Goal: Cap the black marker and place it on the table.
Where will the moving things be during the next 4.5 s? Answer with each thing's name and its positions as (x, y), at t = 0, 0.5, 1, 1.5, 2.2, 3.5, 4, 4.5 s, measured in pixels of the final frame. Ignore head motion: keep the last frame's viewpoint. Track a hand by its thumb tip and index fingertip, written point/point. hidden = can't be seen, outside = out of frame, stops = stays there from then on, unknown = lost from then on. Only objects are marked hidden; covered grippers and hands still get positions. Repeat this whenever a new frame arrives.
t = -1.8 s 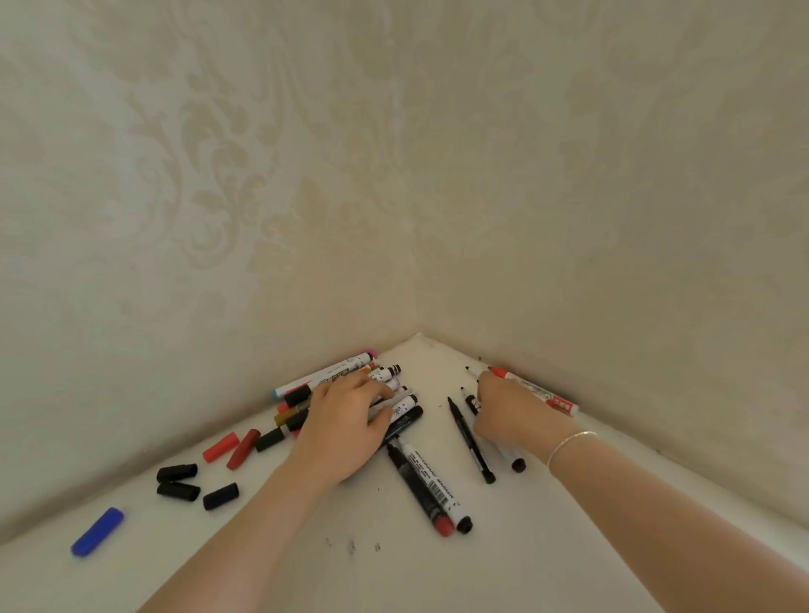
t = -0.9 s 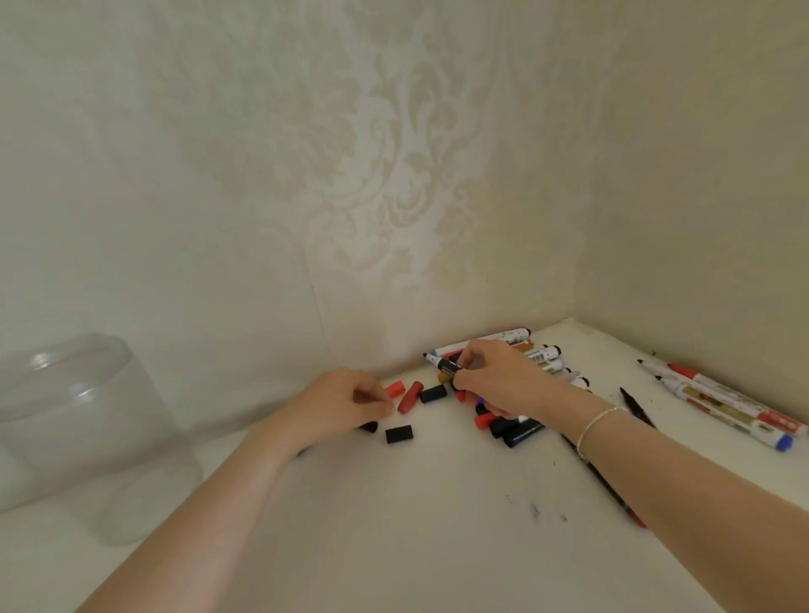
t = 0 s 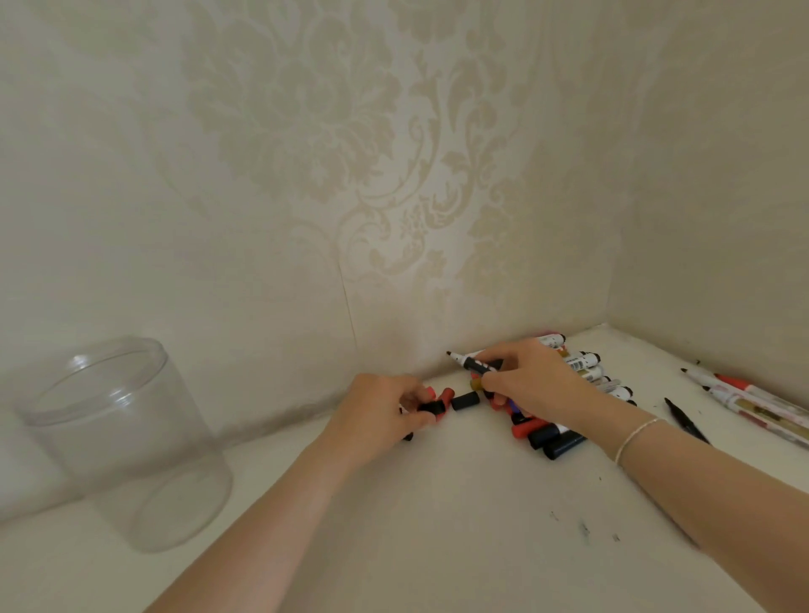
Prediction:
white marker with black collar: (490, 372) (505, 369) (495, 374) (494, 383) (523, 379) (495, 387) (481, 359) (531, 350)
short black cap: (465, 401) (466, 398) (438, 365) (445, 369) (442, 407) (448, 380) (439, 345) (488, 355)
wide black cap: (431, 407) (456, 416) stops
left hand: (432, 416)/(435, 402) (470, 394)/(465, 383) (438, 375)/(446, 357) (440, 382)/(457, 365) (457, 409)/(453, 391) (457, 389)/(467, 377) (470, 331)/(458, 353) (508, 357)/(510, 351)
right hand: (484, 376)/(464, 363) (499, 367)/(482, 357) (488, 380)/(470, 373) (493, 389)/(465, 375) (527, 383)/(501, 368) (492, 389)/(470, 380) (456, 364)/(474, 363) (584, 357)/(552, 331)

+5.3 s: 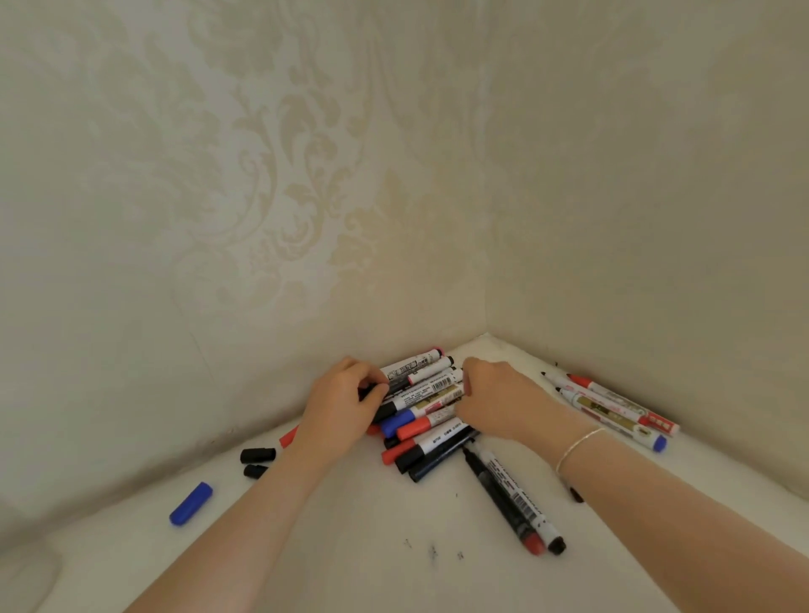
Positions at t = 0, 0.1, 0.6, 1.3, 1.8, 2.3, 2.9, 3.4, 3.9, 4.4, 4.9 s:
black marker with red end: (503, 501) (503, 501) (505, 504) (352, 407) (347, 394) (337, 390) (334, 406) (373, 381) (418, 378) (421, 388) (434, 388)
dark red cap: (287, 441) (287, 441) (287, 441) (287, 441) (301, 405) (269, 388) (297, 389) (319, 390) (380, 390) (387, 395) (386, 402)
left hand: (383, 383)/(387, 382) (383, 384)/(386, 382) (332, 393)/(337, 395) (290, 430)/(300, 429) (325, 399)/(319, 407) (301, 391)/(295, 376) (322, 406)/(318, 402) (353, 396)/(357, 385) (402, 393)/(402, 382) (406, 391)/(408, 380) (414, 392)/(418, 382)
right hand: (464, 399)/(462, 393) (466, 440)/(466, 425) (475, 461)/(482, 456) (339, 378)/(335, 394) (340, 377)/(334, 401) (337, 385)/(321, 386) (329, 412)/(319, 397) (386, 383)/(370, 376) (442, 366)/(432, 360) (446, 366)/(433, 357) (454, 380)/(445, 376)

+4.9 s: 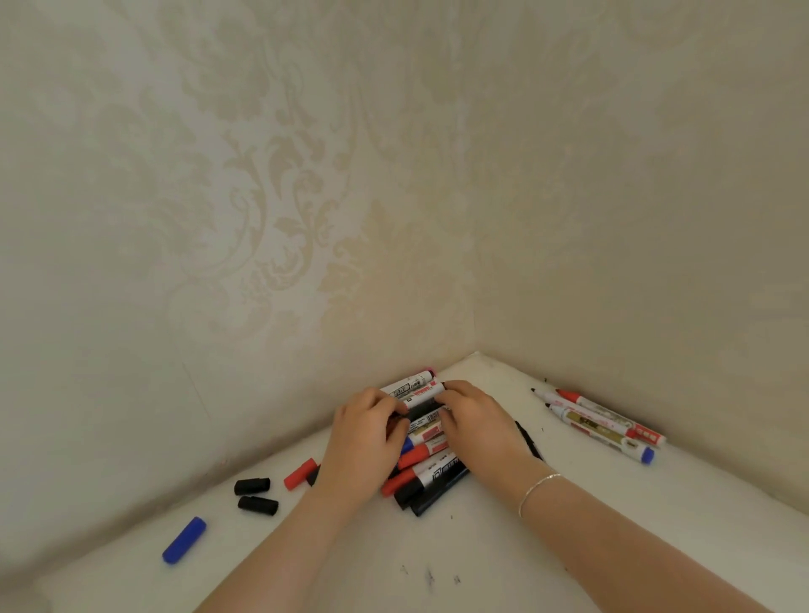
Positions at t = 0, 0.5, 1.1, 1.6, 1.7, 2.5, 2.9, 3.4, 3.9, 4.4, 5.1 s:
thin black marker: (531, 444) (547, 472) (486, 412) (351, 436) (342, 435) (295, 447) (298, 448) (288, 449) (296, 454) (301, 442) (382, 429)
slim black cap: (258, 504) (258, 504) (258, 504) (258, 504) (258, 504) (259, 455) (257, 444) (256, 436) (270, 448) (281, 446) (358, 441)
left hand: (406, 414)/(409, 404) (506, 416)/(508, 402) (393, 389)/(404, 382) (247, 454)/(276, 456) (229, 474)/(259, 486) (267, 465)/(276, 438) (265, 453)/(271, 433) (260, 429)/(269, 427) (277, 441)/(272, 436) (297, 432)/(294, 447) (387, 434)/(387, 424)
right hand: (445, 400)/(436, 397) (530, 430)/(542, 404) (465, 398)/(471, 390) (355, 431)/(356, 430) (344, 434)/(342, 436) (295, 441)/(288, 444) (297, 443)/(290, 446) (288, 442)/(282, 443) (317, 459)/(312, 443) (306, 441)/(295, 436) (429, 410)/(403, 415)

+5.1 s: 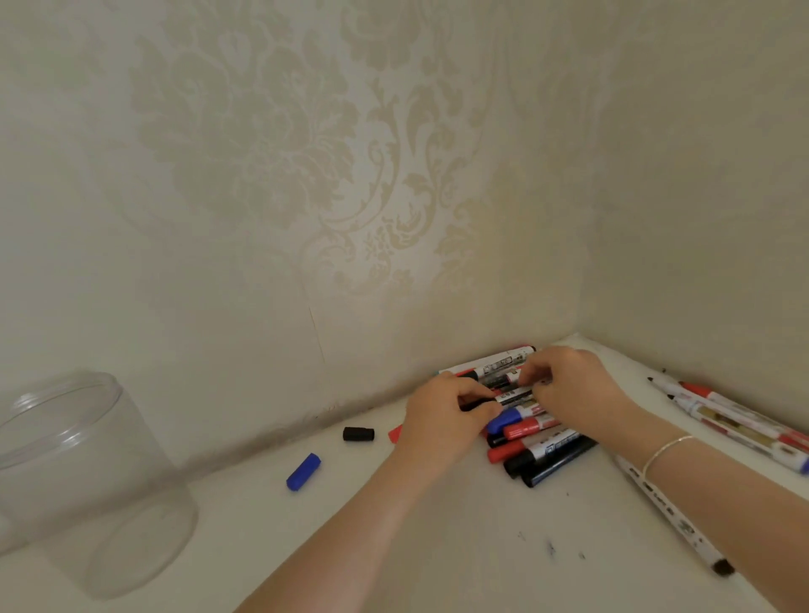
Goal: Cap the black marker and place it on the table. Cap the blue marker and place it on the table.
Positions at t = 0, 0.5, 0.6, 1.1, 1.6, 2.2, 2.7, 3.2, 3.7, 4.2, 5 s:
thin black marker: (508, 394) (547, 390) stops
slim black cap: (474, 404) (501, 401) (502, 400) (488, 411) stops
white and gold marker with blue end: (740, 432) (740, 432) (740, 432) (740, 428) (617, 415) (465, 398) (458, 414) (453, 419) (453, 407) (450, 388) (496, 355)
blue cap: (303, 471) (303, 471) (303, 471) (303, 471) (303, 471) (308, 461) (382, 414) (400, 418) (401, 403) (414, 392) (442, 365)
left hand: (501, 402)/(499, 392) (520, 389)/(517, 382) (518, 386)/(517, 382) (633, 425)/(635, 422) (494, 398)/(506, 397) (312, 468)/(288, 476) (402, 431)/(390, 411) (420, 434)/(419, 415) (424, 372)/(429, 399) (428, 362)/(425, 392) (461, 367)/(466, 354)
right hand: (543, 384)/(515, 386) (564, 383)/(551, 384) (564, 385)/(553, 384) (697, 410)/(693, 385) (694, 420)/(698, 400) (445, 396)/(450, 394) (442, 423)/(431, 407) (432, 429)/(416, 408) (423, 404)/(419, 393) (425, 382)/(425, 377) (539, 365)/(522, 327)

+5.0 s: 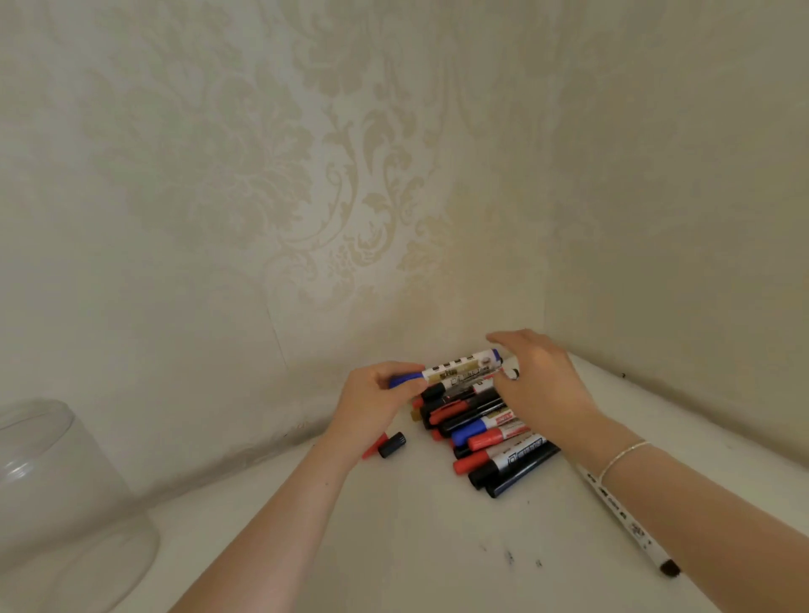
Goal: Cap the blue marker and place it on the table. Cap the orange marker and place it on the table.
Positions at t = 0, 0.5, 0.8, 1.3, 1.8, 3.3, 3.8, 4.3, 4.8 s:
white and gold marker with blue end: (459, 368) (478, 370) stops
blue cap: (404, 379) (440, 381) (440, 385) (438, 393) stops
orange cap: (375, 446) (375, 446) (375, 446) (375, 446) hidden (378, 391) (376, 405) (347, 381) (362, 378)
orange-tipped marker with orange label: (650, 459) (650, 459) (650, 459) (653, 449) (642, 436) (423, 424) (428, 419) (432, 416) (428, 464)
white marker with pink label and orange end: hidden hidden hidden (620, 448) (609, 427) (426, 395) (422, 380) (447, 369) (412, 408)
left hand: (425, 380)/(429, 367) (451, 384)/(456, 371) (451, 382)/(456, 371) (553, 401)/(562, 387) (398, 399)/(411, 390) (367, 387)/(393, 391) (407, 405)/(408, 413) (367, 379)/(375, 380) (363, 373)/(372, 366)
right hand: (499, 376)/(483, 339) (523, 399)/(509, 367) (516, 407)/(503, 379) (607, 432)/(613, 422) (612, 438)/(618, 436) (420, 416)/(403, 407) (414, 400)/(415, 400) (438, 376)/(440, 394) (408, 414)/(427, 411)

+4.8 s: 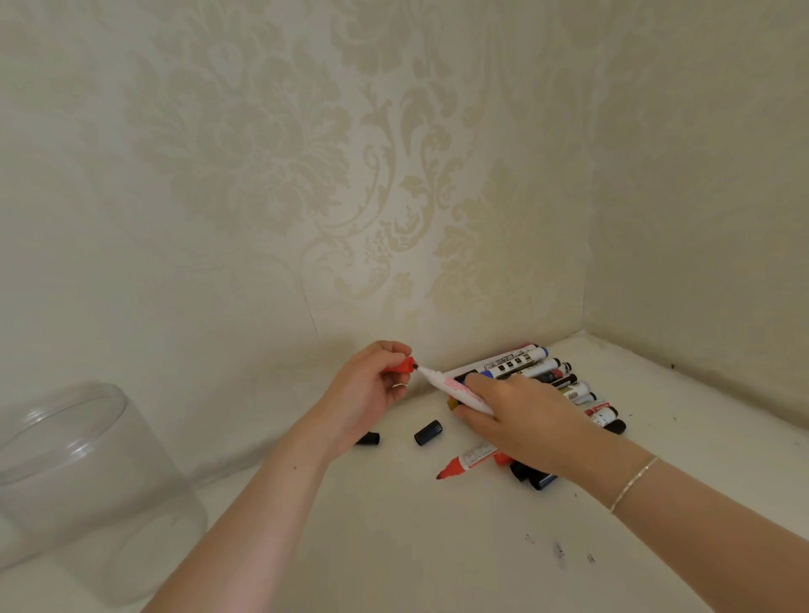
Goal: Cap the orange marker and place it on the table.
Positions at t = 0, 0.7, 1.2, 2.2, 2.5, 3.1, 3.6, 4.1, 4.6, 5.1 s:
orange cap: (402, 365) hidden hidden (487, 384) (513, 399) (475, 390) (459, 386) (445, 382) (429, 368) (451, 388)
orange-tipped marker with orange label: (482, 454) (469, 438) (476, 436) (606, 374) (631, 385) (588, 382) (520, 405) (522, 396) (514, 410) (506, 404)
white marker with pink label and orange end: (466, 396) (462, 389) (471, 401) (564, 404) (594, 437) (539, 426) (501, 415) (499, 405) (509, 400) (518, 395)
left hand: (402, 361)/(412, 353) (447, 363)/(455, 381) (445, 385)/(456, 392) (518, 382)/(524, 394) (551, 415)/(546, 402) (501, 408)/(498, 391) (472, 397)/(469, 390) (457, 386)/(458, 377) (428, 349)/(443, 367) (452, 376)/(453, 385)
right hand: (450, 403)/(469, 399) (448, 384)/(479, 400) (464, 413)/(488, 416) (613, 394)/(580, 356) (628, 405)/(590, 369) (556, 367)/(549, 374) (492, 379)/(474, 407) (492, 373)/(479, 410) (481, 403)/(477, 403) (475, 413)/(474, 390)

